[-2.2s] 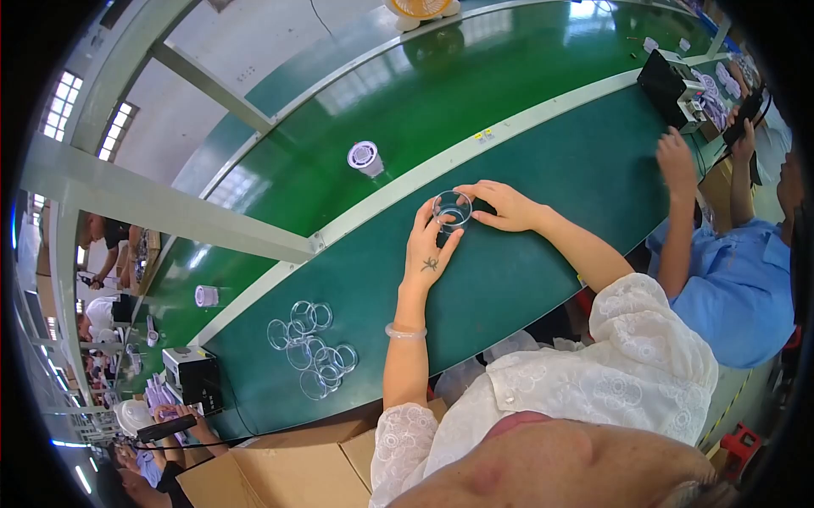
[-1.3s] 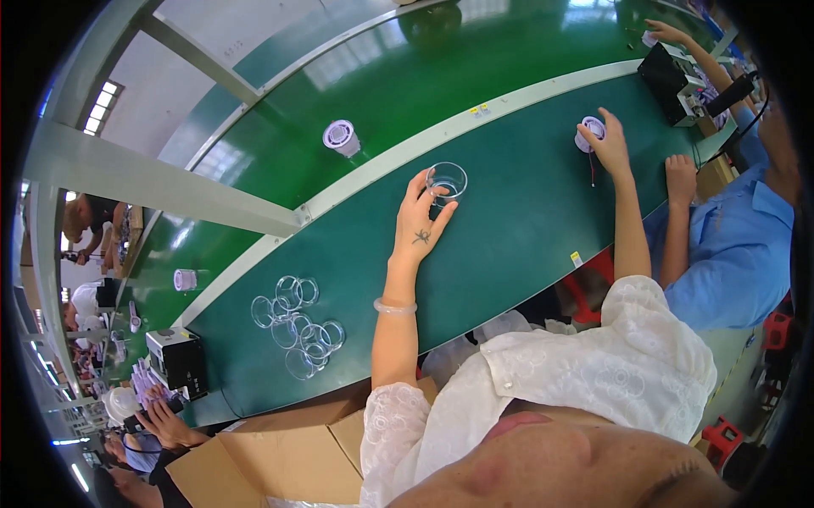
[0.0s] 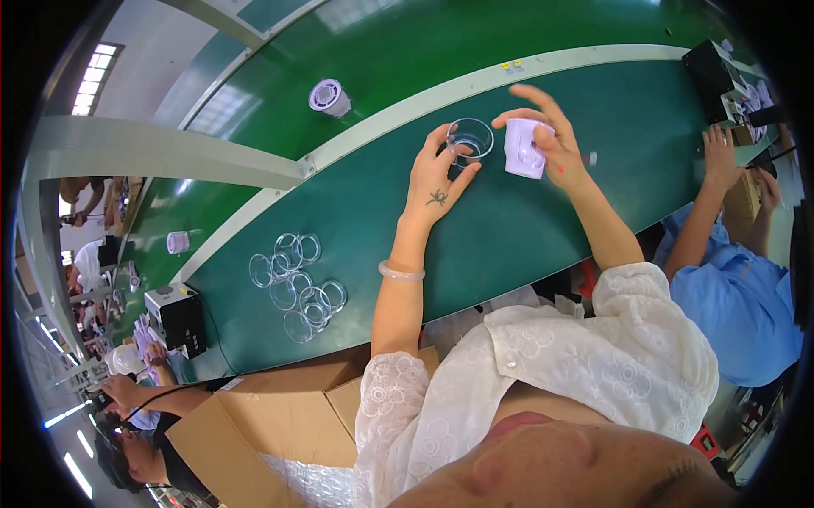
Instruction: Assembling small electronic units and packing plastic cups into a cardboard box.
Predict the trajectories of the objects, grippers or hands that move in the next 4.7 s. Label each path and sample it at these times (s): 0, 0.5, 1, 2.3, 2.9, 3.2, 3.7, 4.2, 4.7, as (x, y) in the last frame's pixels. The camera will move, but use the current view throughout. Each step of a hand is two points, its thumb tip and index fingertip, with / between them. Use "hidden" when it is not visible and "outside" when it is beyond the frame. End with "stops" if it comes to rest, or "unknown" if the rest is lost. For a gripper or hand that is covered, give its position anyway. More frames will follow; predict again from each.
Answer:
clear plastic cup: (468, 141) (469, 141) (469, 140) (453, 138) (452, 139) (439, 134) (456, 143) (457, 152) (483, 152)
lilac fan unit with red wire: (527, 147) (511, 113) (520, 111) (503, 133) (506, 130) (512, 126) (502, 138) (485, 147) (498, 145)
left hand: (477, 167)/(465, 155) (478, 167)/(466, 155) (477, 167)/(465, 155) (467, 161)/(462, 147) (465, 162)/(457, 141) (455, 152)/(442, 125) (461, 163)/(466, 139) (467, 152)/(461, 150) (489, 176)/(464, 129)
right hand: (531, 130)/(511, 94) (532, 99)/(494, 111) (528, 103)/(487, 128) (531, 138)/(493, 99) (534, 128)/(491, 98) (519, 143)/(501, 108) (512, 156)/(487, 127) (491, 165)/(484, 130) (515, 156)/(493, 118)

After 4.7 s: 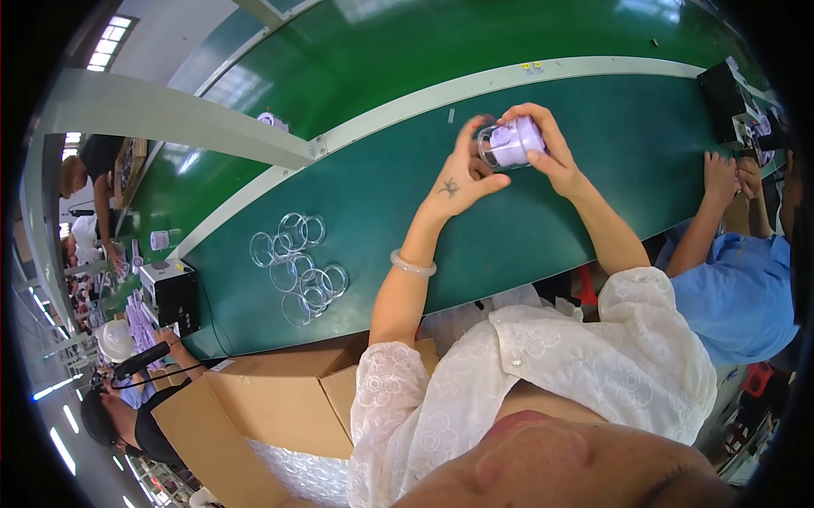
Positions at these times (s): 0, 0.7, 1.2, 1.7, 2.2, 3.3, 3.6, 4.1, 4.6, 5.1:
clear plastic cup: (500, 146) (524, 182) (490, 147) (546, 105) (519, 81) (489, 30) stops
lilac fan unit with red wire: (515, 141) (528, 182) (495, 147) (545, 106) (519, 81) (484, 30) stops
clear plastic cup: (315, 283) (315, 283) (315, 283) (315, 283) (315, 283) (315, 283) (315, 283) (320, 244) (320, 249) (331, 203)
left hand: (503, 171)/(481, 123) (532, 211)/(509, 159) (511, 175)/(468, 123) (459, 138)/(442, 111) (461, 133)/(438, 110) (320, 258)/(307, 211) (324, 298)/(299, 248) (314, 256)/(304, 238) (302, 254)/(293, 230) (328, 304)/(326, 265)
right hand: (532, 153)/(513, 114) (565, 181)/(512, 141) (514, 174)/(499, 130) (546, 104)/(504, 100) (544, 70)/(527, 64) (534, 88)/(539, 56) (533, 86)/(535, 55) (534, 91)/(533, 60) (359, 261)/(320, 250) (344, 220)/(323, 188)

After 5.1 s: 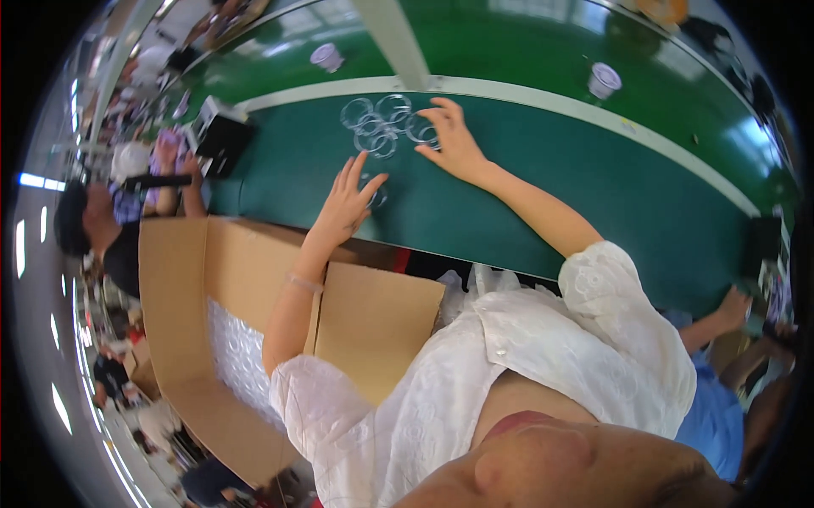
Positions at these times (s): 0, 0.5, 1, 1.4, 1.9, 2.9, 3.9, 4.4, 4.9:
large cardboard box: (261, 343) (261, 343) (258, 380) (247, 379) (257, 359) stops
bunch of thin clear plastic bags: hidden hidden hidden hidden hidden (270, 328) (247, 325) (204, 361) (272, 373)
left hand: (364, 211)/(386, 175) (286, 265)/(269, 254) (265, 313)/(250, 311) (208, 218)/(193, 201) (244, 260)/(232, 247) (261, 334)/(252, 328) (229, 316)/(231, 328) (203, 355)/(195, 358) (295, 329)/(291, 337)
right hand: (420, 150)/(422, 114) (346, 219)/(325, 210) (323, 351)/(312, 361) (304, 316)/(286, 330) (274, 287)/(263, 286) (268, 272)/(256, 254) (223, 283)/(223, 272) (203, 283)/(208, 277) (300, 308)/(291, 299)

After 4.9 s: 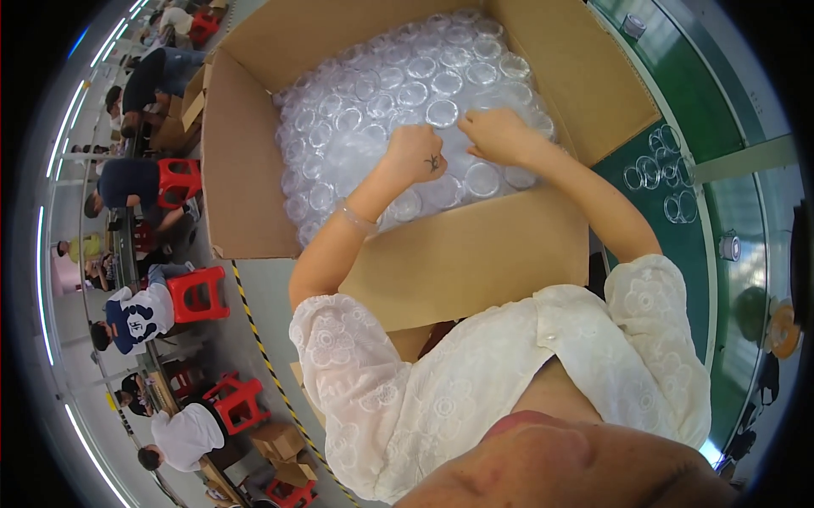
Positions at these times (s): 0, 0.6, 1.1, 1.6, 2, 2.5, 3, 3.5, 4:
bunch of thin clear plastic bags: (362, 155) (376, 125) (341, 109) (383, 114) (384, 110) (393, 112) (419, 120) (403, 101) (395, 85)
left hand: (442, 153)/(425, 153) (386, 97)/(366, 104) (329, 75)/(313, 73) (454, 131)/(460, 123) (457, 127)/(449, 120) (456, 135)/(450, 127) (429, 87)/(412, 94) (395, 74)/(390, 69) (377, 47)/(376, 46)
right hand: (472, 147)/(474, 133) (488, 142)/(488, 140) (481, 97)/(477, 90) (504, 137)/(498, 129) (489, 93)/(510, 92) (488, 65)/(500, 64) (514, 174)/(501, 170) (518, 190)/(513, 163) (514, 180)/(506, 163)

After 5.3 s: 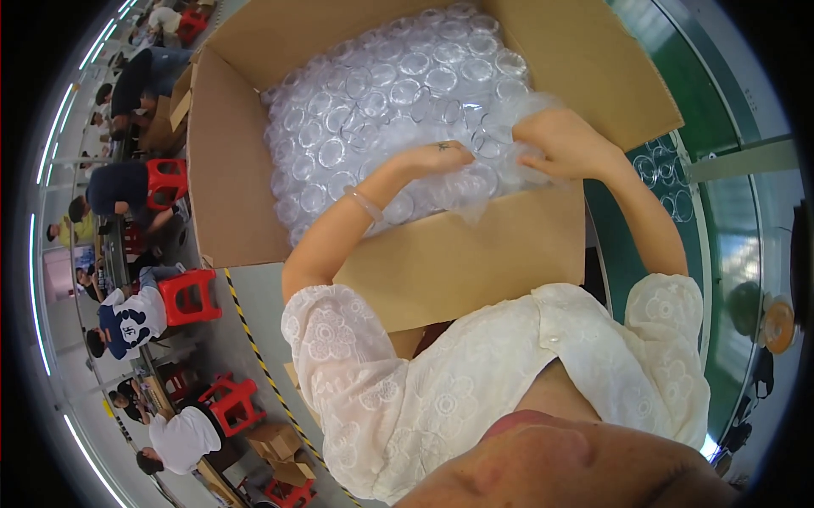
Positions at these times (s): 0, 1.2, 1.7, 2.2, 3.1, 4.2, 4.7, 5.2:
bunch of thin clear plastic bags: (445, 178) (383, 84) (425, 85) (426, 101) (635, 274) (651, 332) (673, 288) (683, 290)
thin clear plastic bag: hidden hidden hidden hidden hidden (695, 334) (679, 295) (684, 296)
left hand: (469, 157)/(470, 155) (384, 52)/(368, 39) (415, 67)/(422, 48) (425, 95)/(453, 76) (642, 253)/(649, 224) (661, 328)/(671, 335) (691, 292)/(698, 303) (689, 282)/(693, 288)
right hand: (528, 163)/(519, 145) (503, 50)/(520, 56) (455, 120)/(449, 91) (451, 101)/(458, 91) (629, 277)/(641, 249) (702, 351)/(704, 354) (663, 312)/(665, 313) (652, 305)/(672, 300)

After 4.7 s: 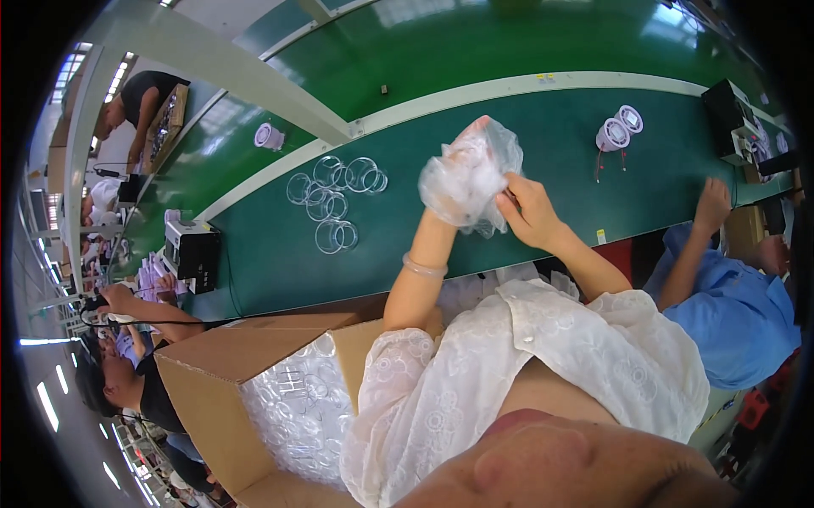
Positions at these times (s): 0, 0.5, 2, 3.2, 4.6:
bunch of thin clear plastic bags: (466, 184) (476, 152) (500, 133) (536, 111) (533, 142)
thin clear plastic bag: (476, 171) (484, 148) (505, 129) (536, 107) (535, 139)
left hand: (469, 155)/(493, 125) (470, 135)/(481, 121) (486, 134)/(475, 121) (516, 157)/(510, 138) (552, 197)/(557, 172)
right hand: (497, 200)/(500, 192) (490, 211)/(481, 187) (495, 173)/(503, 132) (540, 144)/(547, 152) (555, 207)/(568, 165)

